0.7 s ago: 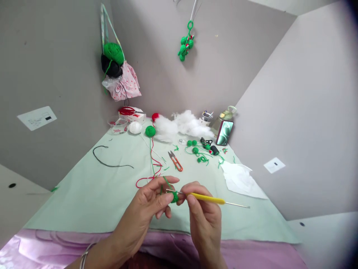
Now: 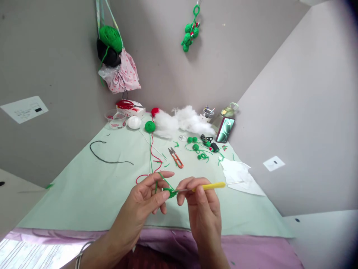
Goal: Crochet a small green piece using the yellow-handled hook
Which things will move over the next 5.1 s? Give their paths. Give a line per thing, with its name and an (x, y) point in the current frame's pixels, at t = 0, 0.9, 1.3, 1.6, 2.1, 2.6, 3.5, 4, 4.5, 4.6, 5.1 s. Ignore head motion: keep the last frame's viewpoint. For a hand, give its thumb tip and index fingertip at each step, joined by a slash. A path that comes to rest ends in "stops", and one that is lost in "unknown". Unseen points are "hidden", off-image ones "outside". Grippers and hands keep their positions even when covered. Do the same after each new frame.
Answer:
yellow-handled crochet hook: (209, 187) (191, 209) (189, 190) (193, 182) (193, 216) (196, 191) (201, 188) (194, 181) (174, 224) (181, 218) (175, 215)
small green crochet piece: (171, 193) (164, 193) (161, 188) (163, 189) (160, 189) (161, 187) (159, 182) (164, 189) (161, 190) (157, 186) (158, 187)
left hand: (171, 188)/(173, 175) (168, 188)/(166, 170) (163, 183)/(164, 172) (162, 185)/(165, 174) (164, 186)/(162, 172) (162, 183)/(164, 169) (162, 180)/(165, 173) (165, 185)/(166, 174) stops
right hand: (198, 185)/(188, 190) (172, 193)/(162, 187) (175, 186)/(166, 187) (183, 181)/(174, 185) (175, 200)/(163, 196) (181, 186)/(170, 187) (182, 183)/(173, 183) (184, 179)/(175, 183) (167, 200)/(157, 193) (170, 197)/(161, 190) (168, 194)/(157, 189)

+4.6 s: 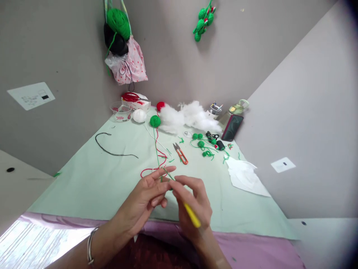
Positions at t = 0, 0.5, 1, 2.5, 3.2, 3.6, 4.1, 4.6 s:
yellow-handled crochet hook: (191, 214) (185, 211) (205, 183) (211, 187) (206, 187) (210, 189) (209, 192) (217, 189)
small green crochet piece: (166, 181) (167, 181) (173, 183) (166, 180) (169, 183) (168, 181) (172, 186) (170, 184)
left hand: (174, 179)/(174, 168) (175, 181)/(175, 166) (175, 181)/(177, 168) (168, 177)/(170, 164) (174, 180)/(175, 169) (172, 178)/(171, 168) (176, 184)/(174, 167) (174, 180)/(172, 179)
right hand: (179, 192)/(171, 185) (177, 189)/(167, 184) (185, 179)/(179, 178) (191, 182)/(184, 184) (186, 180)/(178, 180) (192, 182)/(182, 182) (190, 183)/(182, 182) (202, 182)/(193, 182)

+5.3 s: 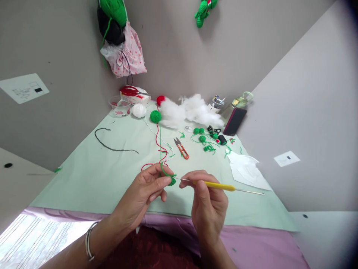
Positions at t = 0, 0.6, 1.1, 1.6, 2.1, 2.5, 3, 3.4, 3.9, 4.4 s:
yellow-handled crochet hook: (216, 185) (215, 184) (217, 186) (227, 218) (215, 213) (215, 213) (214, 213) (216, 213) (219, 214) (216, 213)
right hand: (199, 180)/(189, 181) (199, 179)/(189, 180) (201, 180)/(190, 182) (203, 197)/(195, 189) (192, 196)/(181, 189) stops

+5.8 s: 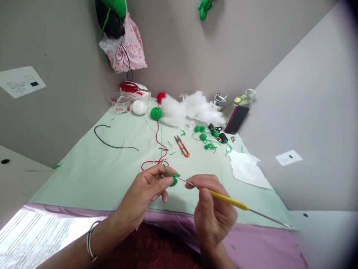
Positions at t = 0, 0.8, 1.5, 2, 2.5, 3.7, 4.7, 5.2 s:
yellow-handled crochet hook: (224, 198) (209, 194) (211, 175) (181, 213) (202, 194) (213, 194) (205, 213) (211, 185)
left hand: (177, 176)/(177, 176) (182, 187)/(171, 150) (176, 176)/(171, 155) (179, 178)/(172, 156) (178, 176)/(176, 158) (173, 177)/(174, 163) (176, 178)/(174, 164) (177, 177)/(177, 162)
right hand: (203, 187)/(191, 187) (187, 185)/(177, 183) (200, 173)/(189, 178) (178, 189)/(166, 184) (181, 181)/(173, 175) (192, 186)/(182, 185) (182, 194)/(173, 187) (193, 178)/(183, 180)

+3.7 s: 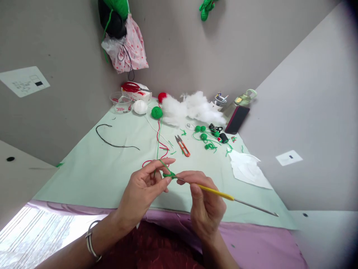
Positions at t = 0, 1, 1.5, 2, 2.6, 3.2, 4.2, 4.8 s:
yellow-handled crochet hook: (213, 191) (206, 210) (211, 183) (211, 172) (213, 190) (205, 179) (182, 213) (186, 207)
small green crochet piece: (169, 176) (171, 175) (175, 178) (173, 182) (170, 174) (174, 178) (171, 177) (167, 176)
left hand: (174, 175)/(175, 161) (177, 176)/(175, 162) (178, 175)/(178, 161) (176, 178)/(182, 164) (176, 170)/(177, 161) (176, 173)/(176, 156) stops
right hand: (193, 184)/(183, 182) (183, 192)/(174, 185) (194, 176)/(184, 178) (203, 169)/(195, 175) (191, 178)/(181, 174) (187, 172)/(180, 170) (176, 188)/(167, 181) (180, 182)/(171, 176)

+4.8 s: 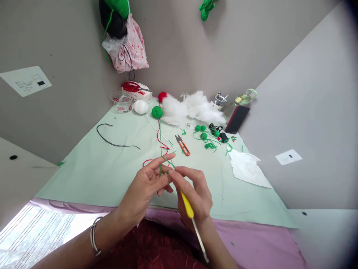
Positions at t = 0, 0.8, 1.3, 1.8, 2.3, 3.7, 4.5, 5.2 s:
yellow-handled crochet hook: (187, 204) (211, 187) (213, 188) (216, 183) (214, 179) (213, 176) (210, 173) (209, 173)
small green crochet piece: (168, 174) (172, 171) (174, 173) (173, 174) (174, 176) stops
left hand: (176, 172)/(176, 157) (175, 170)/(176, 165) (175, 170)/(174, 154) (174, 169)/(176, 158) (176, 172)/(177, 161) (176, 173)/(177, 164) (177, 174)/(178, 171) (178, 175)/(179, 171)
right hand: (180, 180)/(172, 174) (191, 175)/(182, 172) (193, 178)/(185, 175) (201, 176)/(191, 175) (202, 173)/(191, 174) (202, 172)/(191, 175) (203, 169)/(192, 174) (201, 169)/(191, 172)

